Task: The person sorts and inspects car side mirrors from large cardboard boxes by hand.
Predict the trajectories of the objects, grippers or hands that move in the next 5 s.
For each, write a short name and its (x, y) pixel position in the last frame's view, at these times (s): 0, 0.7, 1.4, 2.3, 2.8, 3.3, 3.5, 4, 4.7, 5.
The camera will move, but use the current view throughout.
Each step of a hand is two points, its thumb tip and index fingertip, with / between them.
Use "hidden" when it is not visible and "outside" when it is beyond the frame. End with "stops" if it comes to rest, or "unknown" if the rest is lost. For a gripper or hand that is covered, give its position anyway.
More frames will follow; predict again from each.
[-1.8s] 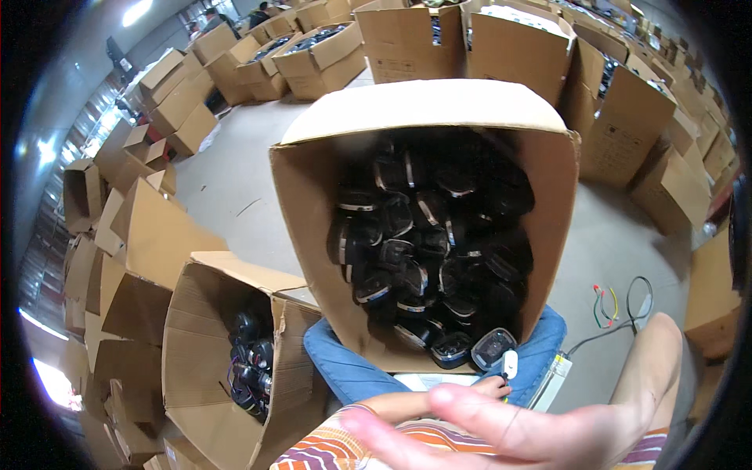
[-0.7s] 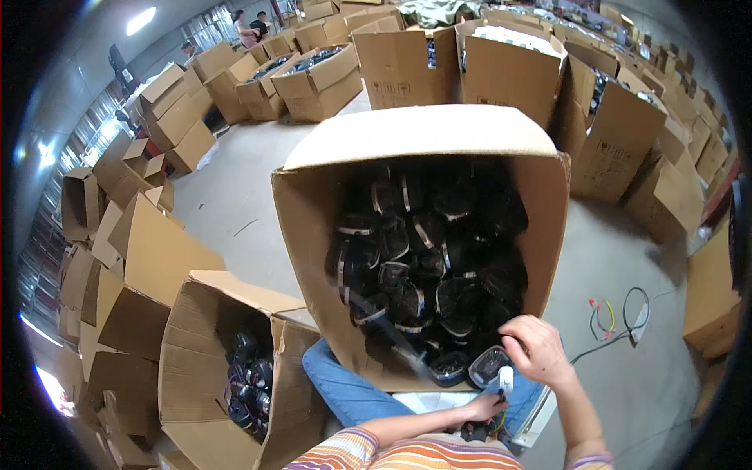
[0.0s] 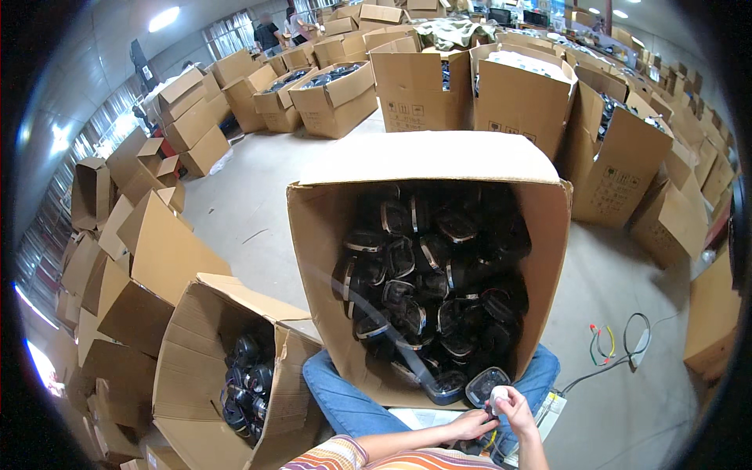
white switch with test leads: (499, 398) (518, 390) (515, 398) (502, 407) (493, 409) (488, 411) (482, 412) (476, 420) (476, 420) (484, 419)
left hand: (498, 424)/(487, 427) (491, 411)/(492, 414) (492, 418)/(491, 422) (476, 417)/(476, 399) outside outside outside outside (448, 400)/(450, 397) (474, 421)/(472, 421)
right hand: (496, 398)/(495, 391) (514, 387)/(521, 375) (519, 396)/(513, 387) (505, 398)/(502, 394) (484, 416)/(489, 407) (476, 420)/(483, 407) (471, 421)/(478, 409) (465, 428)/(471, 416) (466, 429)/(472, 417) (474, 429)/(479, 418)

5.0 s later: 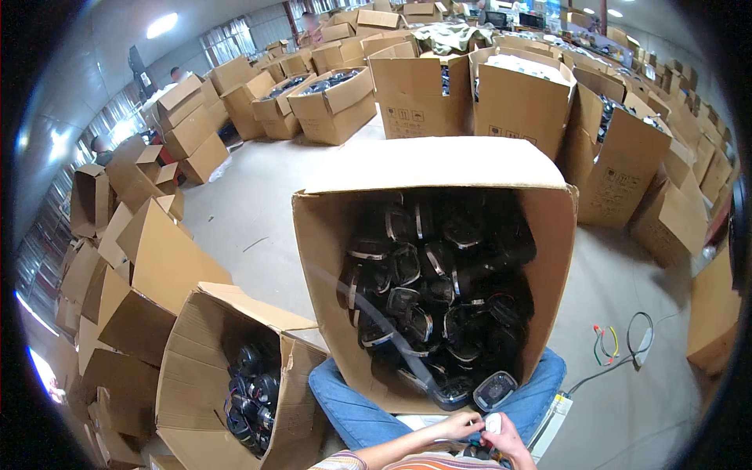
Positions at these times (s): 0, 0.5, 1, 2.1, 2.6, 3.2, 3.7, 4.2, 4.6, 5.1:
white switch with test leads: (492, 423) (495, 419) (499, 414) (498, 415) (499, 412) (498, 411) (498, 412) (494, 415) (473, 418) (475, 416)
left hand: (482, 426)/(481, 425) (485, 423)/(482, 428) (487, 420)/(484, 421) (490, 422)/(486, 422) (488, 419)/(485, 420) (487, 419)/(486, 419) (488, 420)/(486, 420) (481, 423)/(480, 422) (467, 425)/(465, 424) (465, 425)/(465, 422)
right hand: (482, 434)/(487, 422) (486, 426)/(493, 413) (492, 419)/(494, 411) (491, 420)/(496, 408) (491, 418)/(499, 406) (490, 417)/(497, 404) (489, 419)/(496, 405) (485, 420)/(496, 405) (465, 422)/(471, 410) (471, 414)/(471, 414)

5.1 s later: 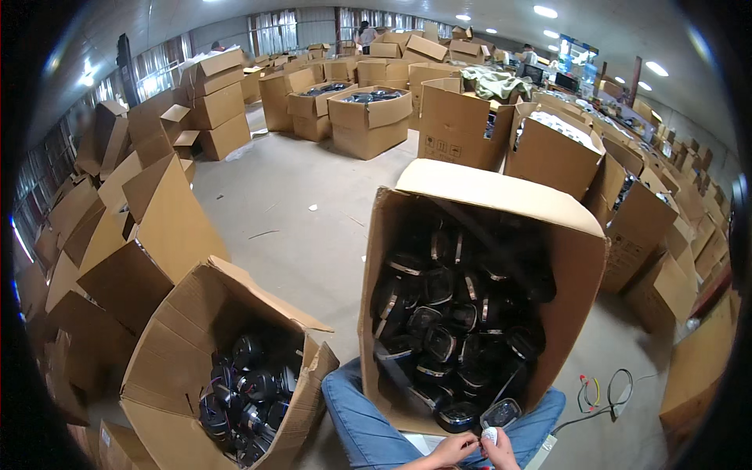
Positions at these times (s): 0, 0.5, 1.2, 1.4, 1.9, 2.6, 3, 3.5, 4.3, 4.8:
white switch with test leads: (489, 436) (501, 435) (499, 427) (497, 425) (496, 421) (494, 427) (501, 438) (493, 443) (497, 448) (492, 444)
left hand: (479, 445)/(477, 442) (489, 443)/(487, 443) (493, 432)/(490, 433) (493, 430)/(489, 432) (493, 426)/(486, 428) (483, 439)/(480, 441) (466, 439)/(462, 440) (388, 387)/(382, 383) (390, 380)/(383, 378) (402, 388)/(403, 385)
right hand: (486, 434)/(485, 434) (493, 442)/(495, 429) (490, 433)/(494, 423) (487, 433)/(492, 421) (489, 429)/(492, 414) (487, 437)/(492, 425) (492, 447)/(494, 437) (486, 451)/(488, 441) stops

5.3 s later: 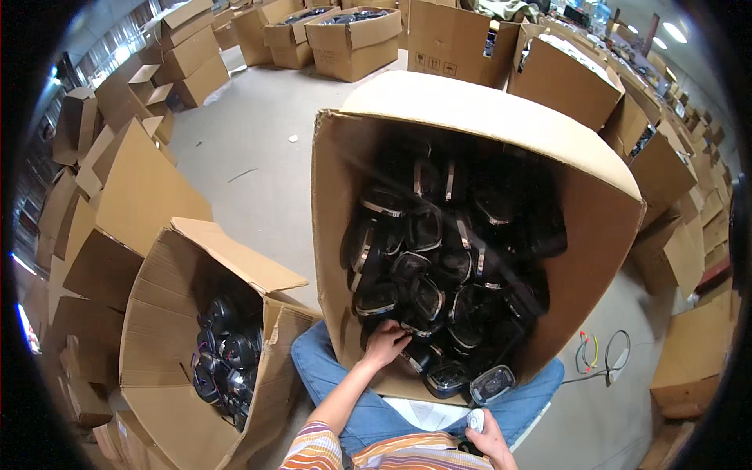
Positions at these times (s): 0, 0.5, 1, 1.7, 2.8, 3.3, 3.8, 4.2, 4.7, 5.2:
white switch with test leads: (476, 421) (474, 421) (500, 413) (504, 420) (565, 438) (561, 433) (550, 427) (516, 426) (501, 416) (497, 415)
black chrome-rimmed lamp with wires: (415, 357) (420, 366) (423, 391) (424, 392) (473, 411) (470, 409) (435, 405) (410, 391) (410, 390) (404, 394)
left hand: (409, 338)/(409, 330) (437, 379)/(438, 378) (472, 430)/(471, 425) (477, 429)/(477, 423) (546, 442)/(546, 442) (539, 436)/(538, 434) (451, 368)/(453, 367) (422, 356)/(419, 355) (413, 368)/(420, 358) (433, 379)/(446, 364)
right hand: (468, 430)/(472, 416) (467, 430)/(471, 415) (489, 426)/(493, 408) (494, 431)/(496, 414) (562, 442)/(563, 432) (564, 428)/(561, 424) (539, 436)/(543, 425) (506, 435)/(512, 423) (493, 427)/(499, 416) (490, 427)/(495, 413)

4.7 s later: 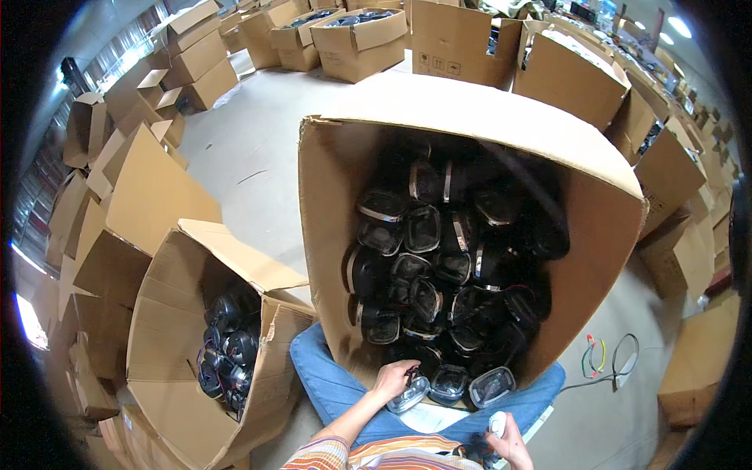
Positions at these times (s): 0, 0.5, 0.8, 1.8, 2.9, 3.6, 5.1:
white switch with test leads: (497, 424) (493, 423) (493, 431) (510, 430) (523, 444) (518, 444) (519, 435)
black chrome-rimmed lamp with wires: (408, 394) (428, 385) stops
black chrome-rimmed lamp with wires: (405, 355) (405, 355) (405, 355) (438, 371) (458, 399) (455, 395) (413, 359)
left hand: (412, 372)/(419, 363) (430, 384)/(443, 369) (447, 388)/(460, 378) (475, 427)/(476, 426) (498, 450)/(495, 456) (493, 454)/(490, 457) (458, 369)/(454, 365)
right hand: (488, 435)/(495, 424) (485, 434)/(491, 421) (485, 440)/(491, 425) (497, 442)/(504, 423) (511, 453)/(516, 440) (521, 439)/(517, 439) (524, 429)/(515, 431)

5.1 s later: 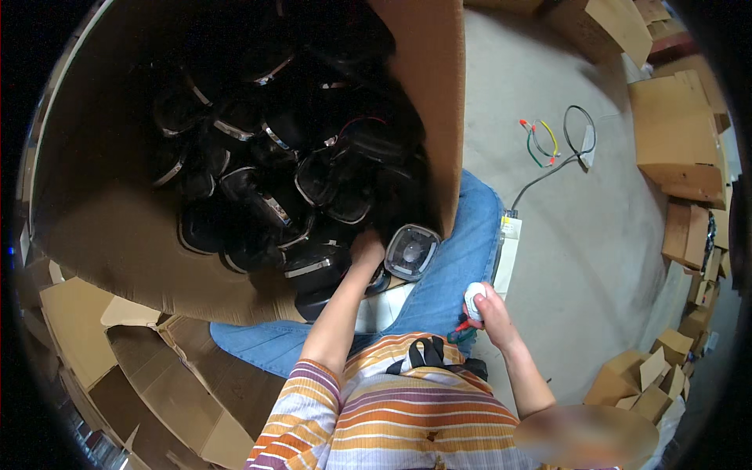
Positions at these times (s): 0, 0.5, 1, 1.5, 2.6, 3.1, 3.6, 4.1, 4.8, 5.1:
white switch with test leads: (475, 301) (467, 303) (457, 298) (457, 300) (452, 311) (446, 315) (443, 315) (445, 316) (464, 318) (459, 322)
black chrome-rimmed lamp with wires: hidden hidden hidden hidden (331, 227) (326, 234) (325, 238) (329, 228) (403, 260) (403, 260)
left hand: (378, 237)/(373, 233) (373, 230)/(365, 231) (387, 225)/(378, 208) (384, 210)/(382, 211) (332, 261)/(330, 263) (321, 282)/(320, 280) (304, 286)/(309, 275) (342, 317)/(347, 304) (415, 346)/(422, 334) (409, 347)/(419, 337)
right hand: (477, 293)/(469, 295) (464, 300)/(458, 299) (457, 293)/(451, 296) (459, 290)/(454, 306) (450, 309)/(445, 309) (445, 312)/(441, 312) (441, 312)/(439, 314) (443, 332)/(439, 313) (456, 339)/(453, 315) (454, 343)/(448, 319)

